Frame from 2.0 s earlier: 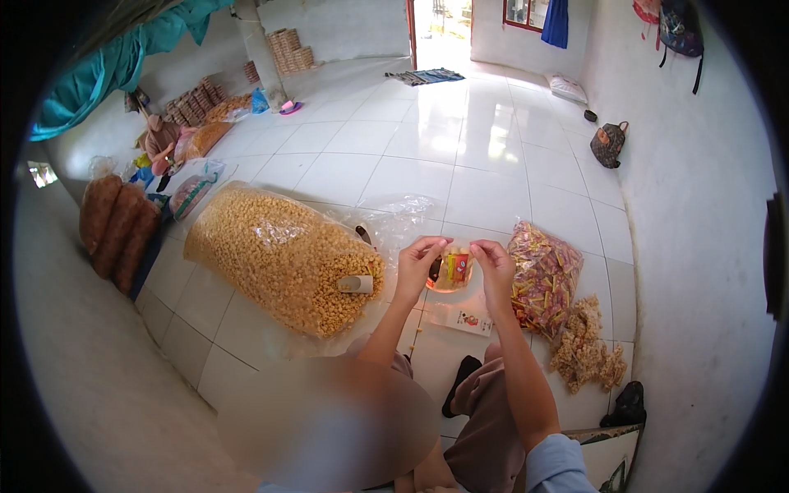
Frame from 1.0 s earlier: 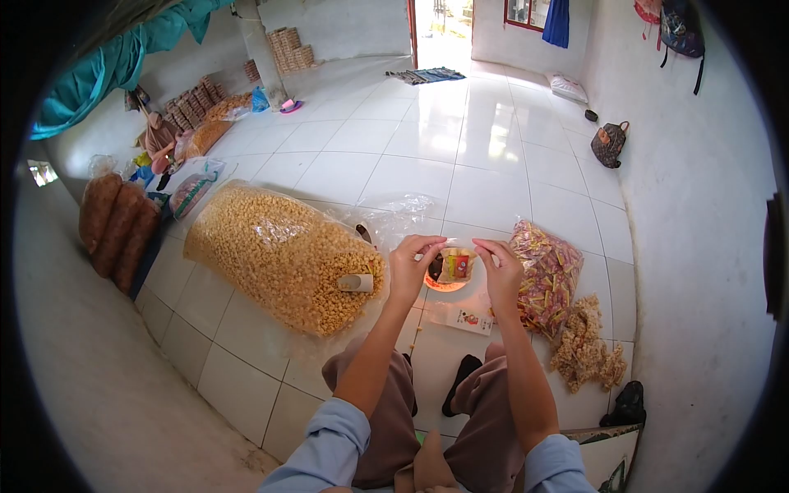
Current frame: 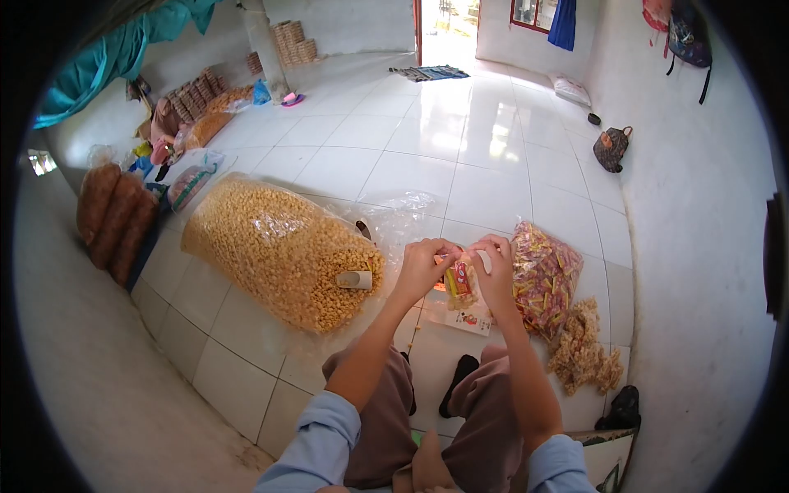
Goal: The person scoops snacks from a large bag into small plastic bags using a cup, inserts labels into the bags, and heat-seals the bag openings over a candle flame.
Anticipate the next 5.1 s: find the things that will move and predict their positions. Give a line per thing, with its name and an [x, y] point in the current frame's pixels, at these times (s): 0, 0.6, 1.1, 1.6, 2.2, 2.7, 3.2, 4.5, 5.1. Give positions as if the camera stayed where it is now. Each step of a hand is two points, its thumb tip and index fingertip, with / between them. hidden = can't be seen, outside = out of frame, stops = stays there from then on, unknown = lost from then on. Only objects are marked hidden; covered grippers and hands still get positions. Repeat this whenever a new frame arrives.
small clear snack bag with red and yellow label: [460, 281] [447, 313] [453, 304] [451, 302] [451, 298] [449, 297] [447, 297] [454, 287] [458, 286]
left hand: [456, 256]/[451, 252] [444, 292]/[442, 294] [446, 286]/[446, 288] [439, 288]/[439, 291] [438, 283]/[438, 286] [439, 283]/[439, 286] [436, 282]/[437, 285] [434, 277]/[435, 279] [438, 274]/[439, 276]
right hand: [476, 251]/[479, 246] [454, 293]/[453, 295] [459, 286]/[458, 288] [455, 284]/[454, 286] [453, 279]/[452, 282] [447, 281]/[447, 284] [452, 278]/[450, 281] [452, 273]/[451, 276] [459, 269]/[457, 271]

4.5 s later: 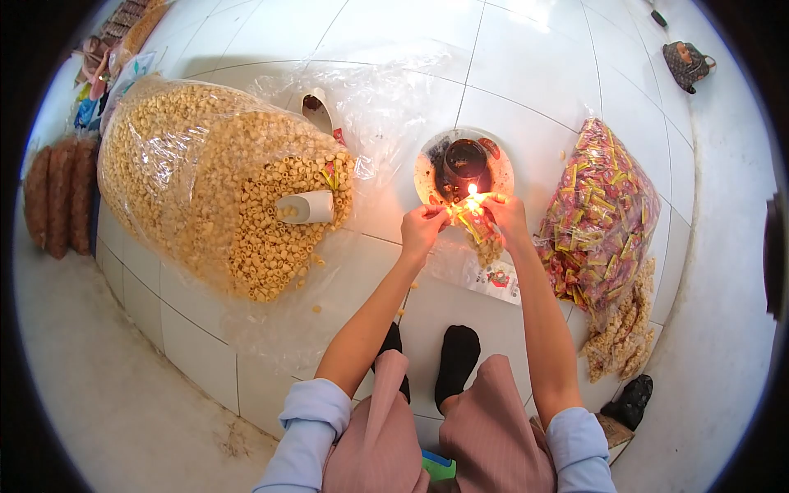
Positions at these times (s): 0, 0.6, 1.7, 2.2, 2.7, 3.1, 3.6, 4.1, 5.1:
small clear snack bag with red and yellow label: [481, 230] [487, 228] [465, 273] [459, 278] [477, 262] [478, 254] [480, 247] [478, 233] [486, 232]
left hand: [446, 211]/[447, 211] [455, 203]/[455, 203] [446, 275]/[451, 266] [440, 262]/[442, 255] [464, 227]/[466, 220] [459, 222]/[458, 217] [455, 214]/[456, 212] [454, 205]/[453, 202] [462, 205]/[438, 203]
right hand: [480, 201]/[477, 204] [492, 192]/[488, 193] [490, 261]/[492, 249] [507, 245]/[506, 238] [500, 230]/[498, 228] [496, 220]/[494, 220] [493, 210]/[493, 212] [492, 197]/[492, 198] [504, 200]/[502, 201]

